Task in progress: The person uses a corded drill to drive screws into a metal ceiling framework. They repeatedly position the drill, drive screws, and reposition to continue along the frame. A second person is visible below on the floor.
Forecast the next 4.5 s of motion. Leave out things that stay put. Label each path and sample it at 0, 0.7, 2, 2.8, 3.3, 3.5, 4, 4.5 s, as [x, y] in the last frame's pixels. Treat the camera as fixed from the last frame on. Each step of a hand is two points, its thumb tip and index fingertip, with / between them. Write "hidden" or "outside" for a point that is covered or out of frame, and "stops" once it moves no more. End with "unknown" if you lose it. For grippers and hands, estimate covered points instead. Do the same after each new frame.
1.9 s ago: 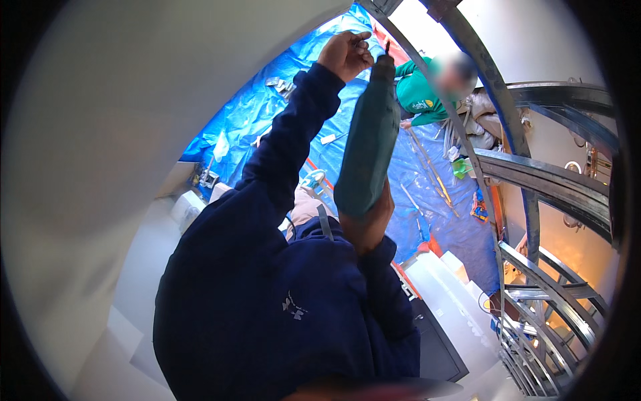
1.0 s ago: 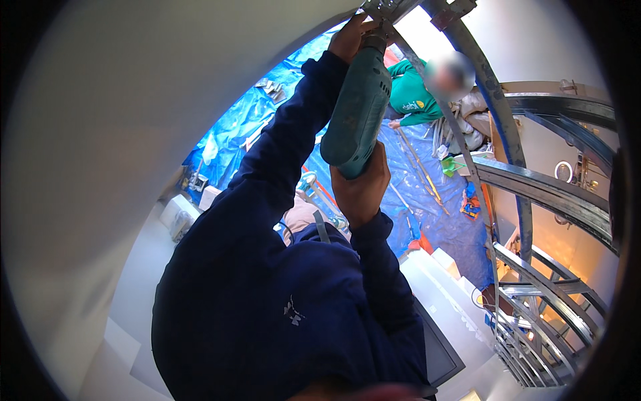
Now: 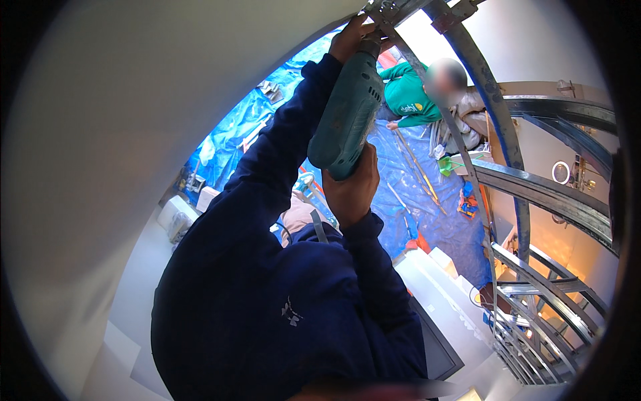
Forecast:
teal corded drill: [349, 110] [349, 108] [333, 101] [341, 148] [370, 182] [374, 190] [379, 202] [388, 210]
left hand: [370, 27]/[375, 19] [365, 22]/[371, 18] [361, 13]/[373, 20] [367, 24]/[373, 28] [371, 29]/[368, 28] [370, 28]/[368, 27] [369, 25]/[361, 20] [368, 26]/[363, 25]
right hand: [326, 159]/[350, 140] [325, 153]/[350, 135] [293, 142]/[320, 134] [316, 191]/[339, 177] [339, 216]/[363, 204] [345, 225]/[368, 213] [353, 232]/[371, 221] [358, 237]/[380, 226]

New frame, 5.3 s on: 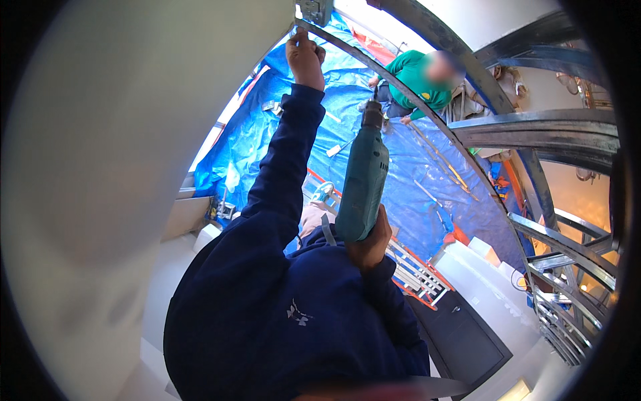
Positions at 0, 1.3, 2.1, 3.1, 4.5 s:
teal corded drill: [364, 178] [318, 111] [307, 110] [304, 111] [440, 271]
left hand: [300, 29]/[307, 34] [314, 29]/[326, 34] [312, 30]/[322, 33] [307, 27]/[320, 33] [434, 191]/[441, 193]
right hand: [343, 219]/[361, 203] [305, 167]/[322, 145] [295, 160]/[309, 142] [292, 162]/[306, 147] [411, 295]/[428, 282]

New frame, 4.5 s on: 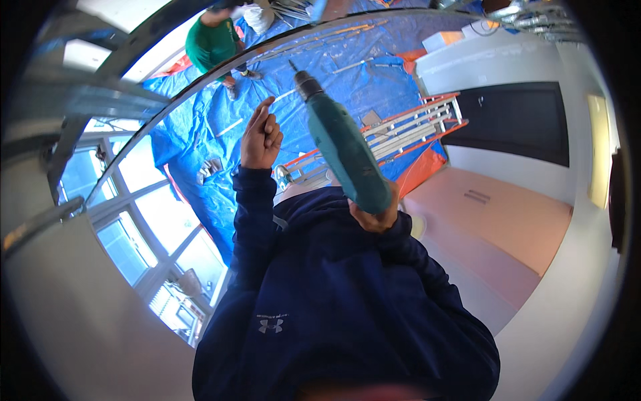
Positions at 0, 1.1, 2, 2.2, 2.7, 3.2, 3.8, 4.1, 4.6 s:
teal corded drill: [347, 150] [501, 151] [511, 129] [512, 113] [498, 80] [477, 94] [510, 92] [526, 82] [527, 66]
left hand: [260, 110]/[270, 100] [413, 100]/[431, 80] [412, 53]/[420, 47] [449, 48]/[442, 32] [462, 33]/[468, 33] [443, 42]/[455, 53] [513, 62]/[505, 77] [527, 59]/[518, 71] [518, 39]/[519, 46]
right hand: [351, 204]/[348, 176] [480, 164]/[485, 153] [492, 142]/[498, 135] [501, 130]/[501, 122] [498, 106]/[499, 97] [481, 123]/[482, 116] [502, 114]/[503, 106] [518, 95]/[521, 89] [526, 78]/[527, 72]

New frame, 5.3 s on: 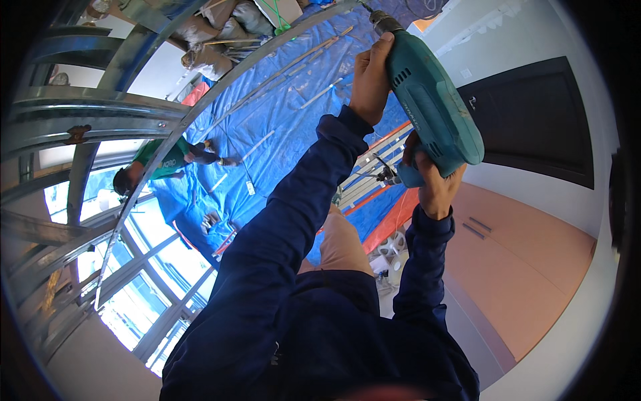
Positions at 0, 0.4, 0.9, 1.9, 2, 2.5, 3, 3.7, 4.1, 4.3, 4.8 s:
teal corded drill: [431, 98] [430, 95] [429, 96] [447, 112] [453, 117] [461, 141] [467, 158] [476, 241] [476, 224] [494, 167] [518, 59]
left hand: [381, 31]/[403, 60] [370, 35]/[399, 48] [341, 25]/[376, 35] [346, 2]/[366, 4] [346, 8]/[367, 8] [351, 4]/[362, 4] [325, 50]/[331, 55] [204, 103]/[200, 126] [203, 92]/[227, 69] [203, 90]/[223, 64] [343, 82]/[357, 72]
right hand: [420, 153]/[423, 125] [422, 148]/[423, 121] [426, 142]/[419, 119] [438, 165]/[442, 129] [443, 171]/[448, 135] [451, 196]/[452, 159] [455, 209]/[454, 174] [446, 281]/[461, 253] [443, 272]/[460, 234] [471, 215]/[480, 180] [517, 89]/[512, 70]

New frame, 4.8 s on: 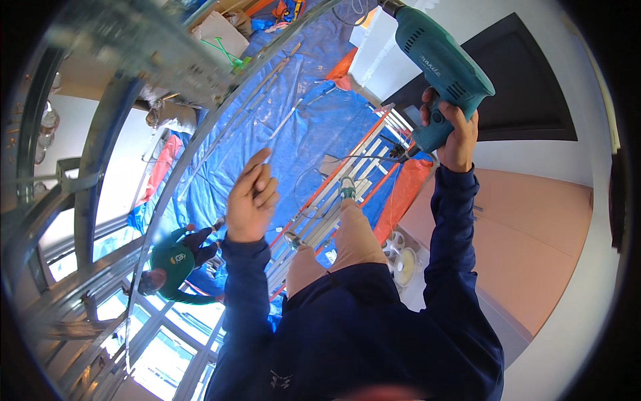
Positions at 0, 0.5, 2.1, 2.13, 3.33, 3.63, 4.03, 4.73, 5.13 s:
teal corded drill: [443, 62] [440, 54] [444, 46] [446, 47] [476, 108] [497, 82] [515, 108] [526, 145] [507, 94]
left hand: [254, 166]/[267, 149] [327, 89]/[339, 80] [328, 11]/[348, 7] [328, 6]/[348, 2] [365, 38]/[375, 60] outside [317, 22]/[286, 13] [304, 21]/[283, 15] [295, 26]/[277, 27]
right hand: [446, 104]/[439, 78] [451, 93]/[439, 70] [455, 82]/[442, 66] [458, 84]/[444, 67] [486, 143]/[472, 122] [504, 115]/[489, 96] [514, 135]/[502, 110] [522, 188]/[513, 154] [513, 128]/[499, 103]

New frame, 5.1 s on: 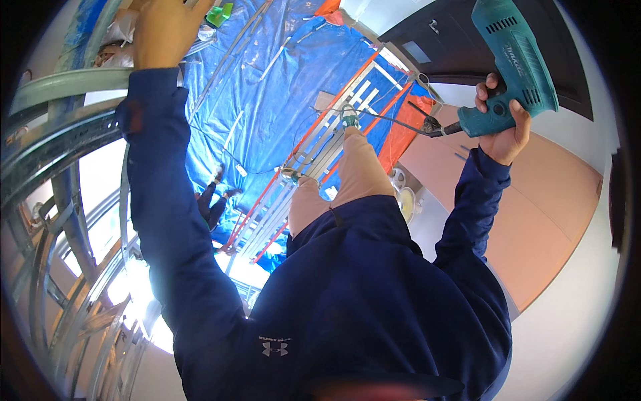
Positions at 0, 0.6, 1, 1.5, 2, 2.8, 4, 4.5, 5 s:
teal corded drill: [515, 58] [522, 26] [543, 91] [493, 3] outside outside stops
left hand: outside/[187, 3] [220, 1]/[197, 10] outside outside/[198, 8] outside/[184, 17] outside outside outside outside
right hand: [518, 106]/[503, 66] [535, 78]/[512, 38] [541, 151]/[527, 101] [506, 51]/[489, 20] outside outside outside stops

